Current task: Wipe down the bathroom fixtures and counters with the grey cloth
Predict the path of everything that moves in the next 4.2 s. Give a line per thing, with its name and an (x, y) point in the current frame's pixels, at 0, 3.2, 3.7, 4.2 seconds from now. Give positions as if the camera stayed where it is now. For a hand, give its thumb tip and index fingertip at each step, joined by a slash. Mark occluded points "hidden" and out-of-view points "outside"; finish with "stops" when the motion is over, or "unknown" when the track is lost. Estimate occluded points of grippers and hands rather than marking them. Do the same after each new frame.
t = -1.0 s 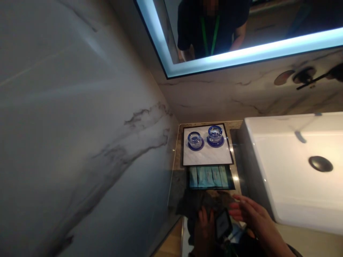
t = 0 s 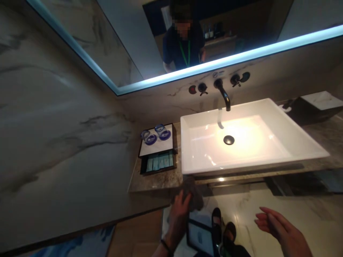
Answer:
grey cloth: (189, 194) hidden (264, 95) (292, 123)
white soap dispenser with dark pump: (285, 108) (285, 108) (285, 108) (271, 108)
right hand: (269, 211)/(261, 209) (293, 145)/(291, 142) (315, 132)/(300, 135) (274, 112)/(270, 102)

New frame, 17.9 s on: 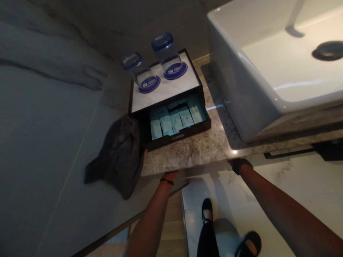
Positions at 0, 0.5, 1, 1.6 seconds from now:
white folded towel: hidden (234, 182) (274, 230) hidden

